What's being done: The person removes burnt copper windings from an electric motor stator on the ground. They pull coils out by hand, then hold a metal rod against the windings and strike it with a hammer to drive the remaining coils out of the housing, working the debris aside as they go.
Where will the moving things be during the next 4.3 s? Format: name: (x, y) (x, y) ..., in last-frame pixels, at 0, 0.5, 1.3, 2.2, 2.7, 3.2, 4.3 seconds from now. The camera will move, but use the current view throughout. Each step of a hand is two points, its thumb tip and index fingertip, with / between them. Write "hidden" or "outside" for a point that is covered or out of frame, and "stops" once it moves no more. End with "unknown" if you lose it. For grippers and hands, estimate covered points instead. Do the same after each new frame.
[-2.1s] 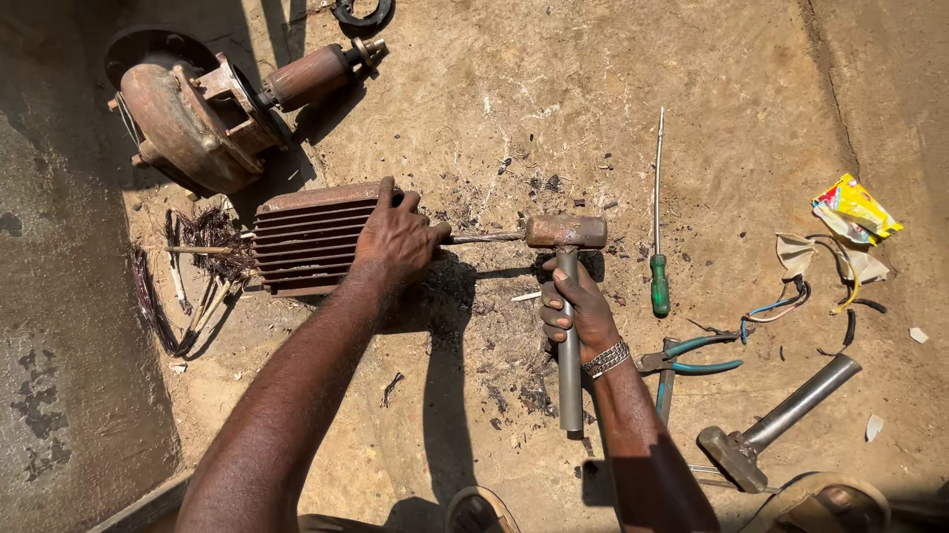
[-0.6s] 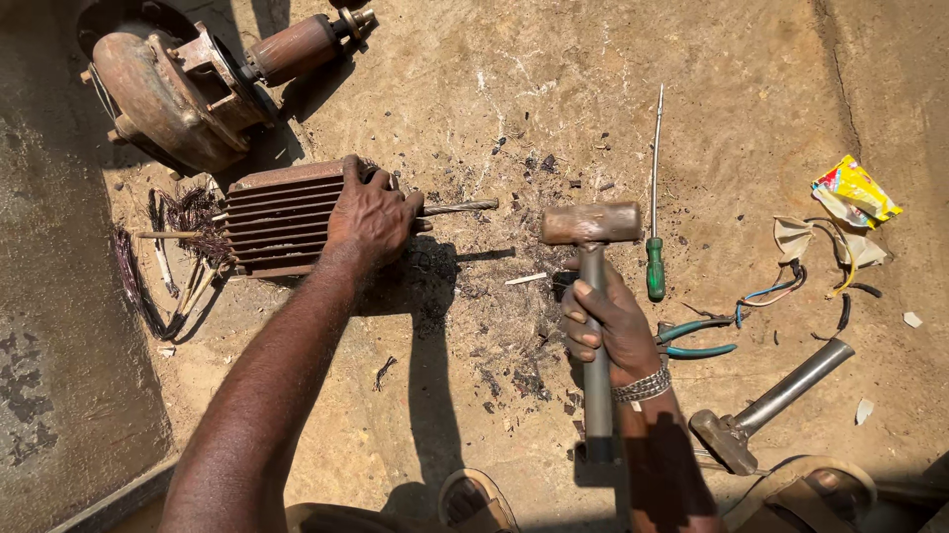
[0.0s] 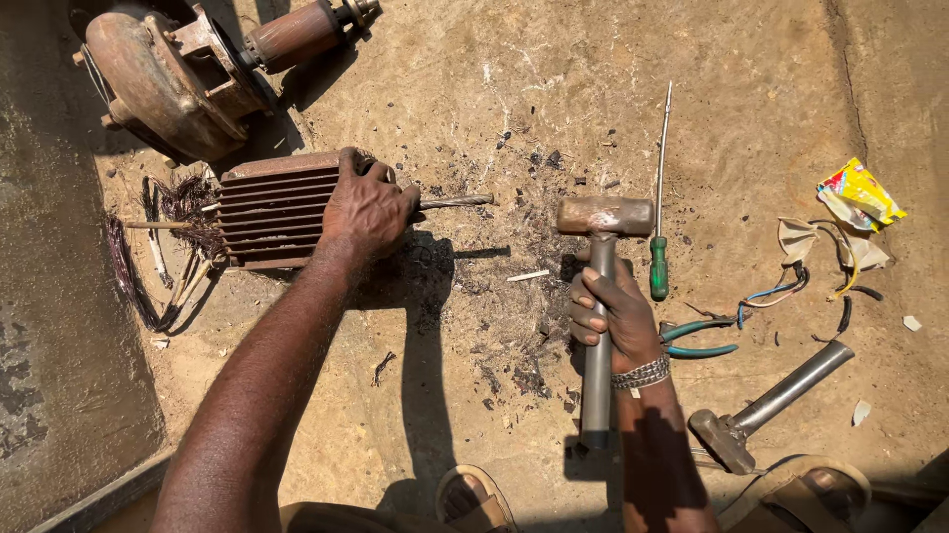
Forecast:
finned motor stator housing: (294, 212) (287, 211) (282, 211) (280, 211) (276, 211) stops
steel-handled club hammer: (602, 274) (513, 271) (603, 272) (618, 239) (673, 241) (647, 232) (603, 229)
long rusty metal rod: (449, 201) (437, 200) (430, 201) (426, 202) (420, 201) (415, 200) (407, 195)
left hand: (403, 201)/(397, 195) (398, 201)/(390, 196) (386, 198)/(368, 203) (380, 202)/(361, 210) (380, 200)/(362, 207) (374, 198)/(356, 201) (371, 189)/(355, 200)
right hand: (602, 279)/(593, 262) (508, 276)/(500, 259) (597, 269)/(591, 249) (593, 232)/(601, 223) (632, 221)/(646, 211) (609, 222)/(620, 210) (573, 224)/(582, 209)

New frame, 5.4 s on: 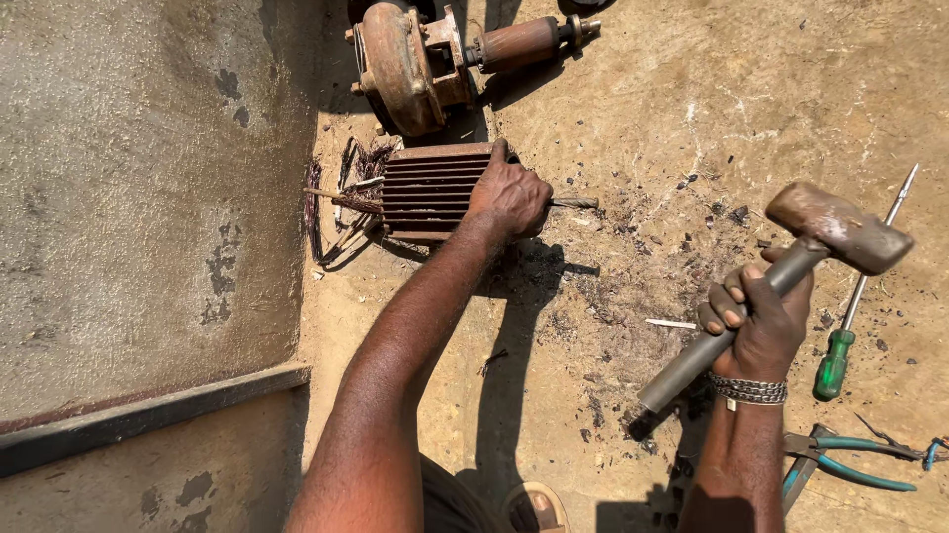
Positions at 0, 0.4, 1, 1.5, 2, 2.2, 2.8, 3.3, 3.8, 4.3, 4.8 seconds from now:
finned motor stator housing: (445, 192) (442, 192) (443, 193) (437, 192) (459, 190) (467, 186) (453, 188) (478, 174) (497, 179) (514, 176) (553, 173)
steel-handled club hammer: (786, 275) (643, 266) (675, 253) (612, 275) (751, 340) (792, 346) outside (933, 475) stops
long rusty metal rod: (571, 203) (565, 201) (566, 202) (340, 208) (319, 213) (306, 215) stops
left hand: (537, 191)/(516, 198) (531, 180)/(514, 201) (534, 184)/(512, 198) (526, 185)/(506, 199) (550, 183)/(534, 188) (569, 206)/(556, 172) (580, 151)/(567, 145) (487, 152)/(416, 144) (506, 159)/(431, 143) (537, 161)/(460, 127) (597, 174)/(536, 111)
right hand: (739, 266)/(760, 250) (623, 272)/(628, 254) (663, 255)/(673, 236) (586, 277)/(593, 260) (763, 356)/(791, 319) (812, 353)/(846, 320) outside (508, 222)/(552, 154) (521, 215)/(561, 170) (549, 211)/(571, 169) (584, 227)/(598, 201)

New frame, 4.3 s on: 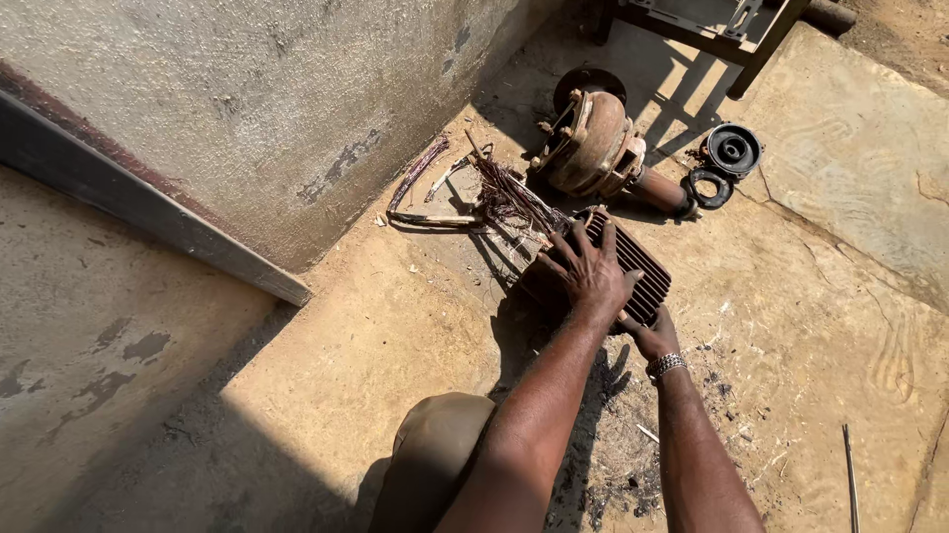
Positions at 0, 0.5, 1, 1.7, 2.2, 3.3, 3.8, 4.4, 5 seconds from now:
finned motor stator housing: (608, 272) (635, 291) (638, 292) (656, 350) (667, 379) (657, 371) (660, 375) (662, 372) (659, 380)
long rusty metal rod: (497, 175) (497, 175) (497, 175) (497, 175) (497, 175) (497, 175) (497, 175) (497, 175) (581, 266)
long bent burnt copper coil: hidden hidden hidden hidden hidden (554, 314) (556, 311) (516, 245) (542, 291)
left hand: (642, 277)/(607, 217) (673, 314)/(665, 248) (669, 316)/(640, 233) (680, 387)/(693, 312) (698, 373)/(633, 301) (560, 297)/(527, 290) (555, 281)/(554, 288) (512, 255)/(504, 256) (545, 228)/(543, 244)
right hand: (613, 311)/(635, 293) (626, 338)/(642, 327) (618, 331)/(635, 323) (618, 399)/(618, 399) (674, 419)/(691, 400) (650, 366)/(683, 350) (645, 373)/(681, 356) (646, 374)/(682, 359) (678, 459)/(687, 427)

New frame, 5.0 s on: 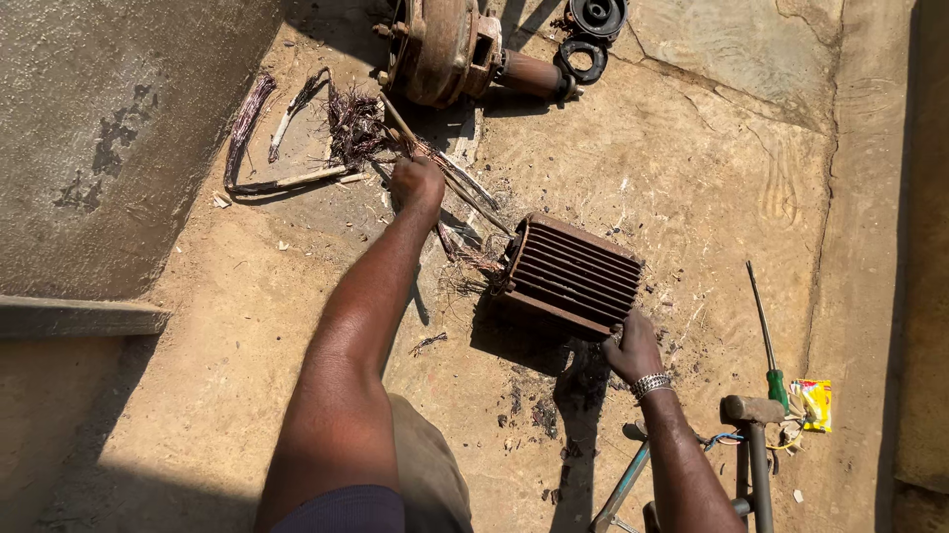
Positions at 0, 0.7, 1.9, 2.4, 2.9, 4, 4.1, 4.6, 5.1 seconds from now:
finned motor stator housing: (572, 277) (570, 272) (570, 272) (570, 272) (570, 272) (570, 272) (570, 272) (570, 272) (555, 263)
long rusty metal rod: (460, 185) (462, 176) (614, 346) (638, 338) (652, 349) (696, 385) (719, 392) (761, 412) (761, 412)
long bent burnt copper coil: (437, 222) (386, 180) (266, 126) (257, 171) stops
copper coil with white insulation: (469, 178) (469, 178) (469, 178) (486, 211) (423, 130) (279, 115) stops
left hand: (418, 151)/(422, 170) (398, 165)/(392, 171) (218, 64)/(237, 84) (510, 199)/(510, 179) (414, 134)/(427, 135) (510, 231)/(500, 237) (505, 232)/(499, 238) (486, 227)/(494, 231) (468, 232)/(467, 247)
right hand: (610, 341)/(612, 310) (606, 342)/(610, 330) (620, 365)/(621, 355) (639, 356)/(655, 350) (663, 369)/(672, 370) (737, 474)/(729, 441) (748, 494)/(735, 447) (677, 318)/(707, 295) (557, 251)/(584, 235)

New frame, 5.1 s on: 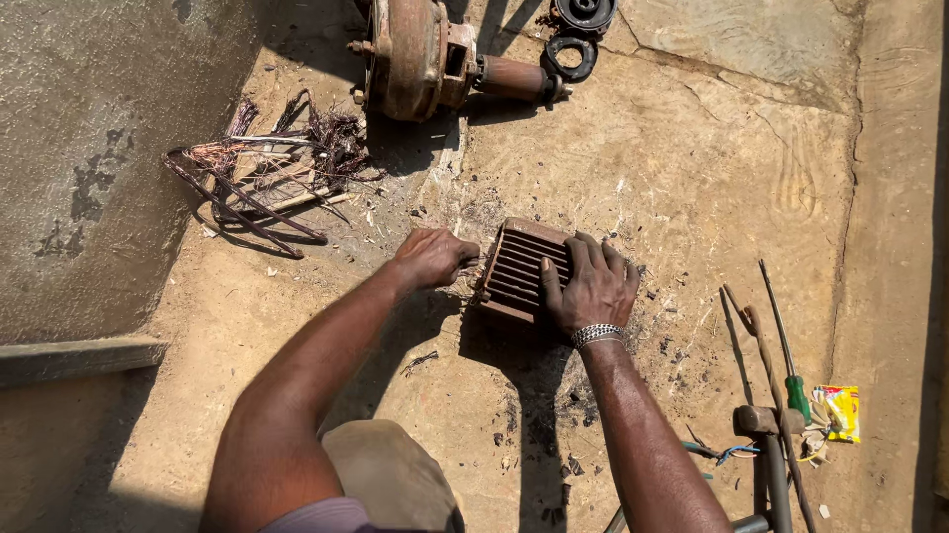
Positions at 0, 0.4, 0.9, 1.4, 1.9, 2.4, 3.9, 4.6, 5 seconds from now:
finned motor stator housing: (543, 275) (543, 273) (545, 274) (550, 277) (604, 335) (665, 361) (569, 310) (558, 315) (565, 318)
left hand: (460, 242)/(460, 258) (382, 207)/(387, 207) (296, 157)/(238, 95) (556, 275)/(533, 217) (603, 336)/(601, 282) (660, 365)/(651, 307) (493, 300)/(505, 282) (514, 342)/(496, 327) (497, 334)/(486, 317)
right hand: (548, 261)/(578, 241) (548, 260)/(576, 241) (551, 260)/(580, 240) (561, 254)/(566, 228) (620, 324)/(631, 297) (714, 359)/(719, 320) (644, 278)/(625, 297) (619, 248)/(628, 239) (636, 306)/(654, 280)

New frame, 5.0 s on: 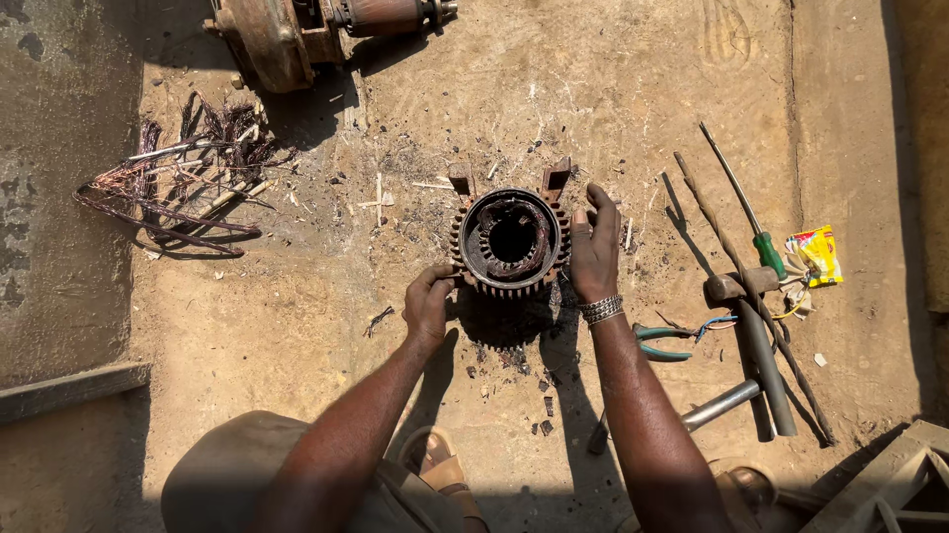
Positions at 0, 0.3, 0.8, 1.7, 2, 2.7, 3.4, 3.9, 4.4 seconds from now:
finned motor stator housing: (510, 241) (510, 235) (520, 225) (528, 217) (553, 222) (554, 224) (559, 227) (558, 235) (557, 238)
left hand: (451, 275)/(442, 264) (459, 200)/(445, 189) (493, 204)/(459, 198) (520, 183)/(484, 173) (557, 212)/(517, 164) (549, 221)/(526, 170) (548, 223)/(531, 170) (534, 234)/(523, 185) (533, 251)/(532, 204)
right hand: (566, 206)/(583, 176) (554, 225)/(566, 201) (553, 199)/(560, 168) (503, 279)/(601, 198) (600, 295)/(624, 235) (677, 359)/(693, 323) (709, 363)/(718, 352) (742, 254)/(761, 234) (781, 232)/(798, 224)

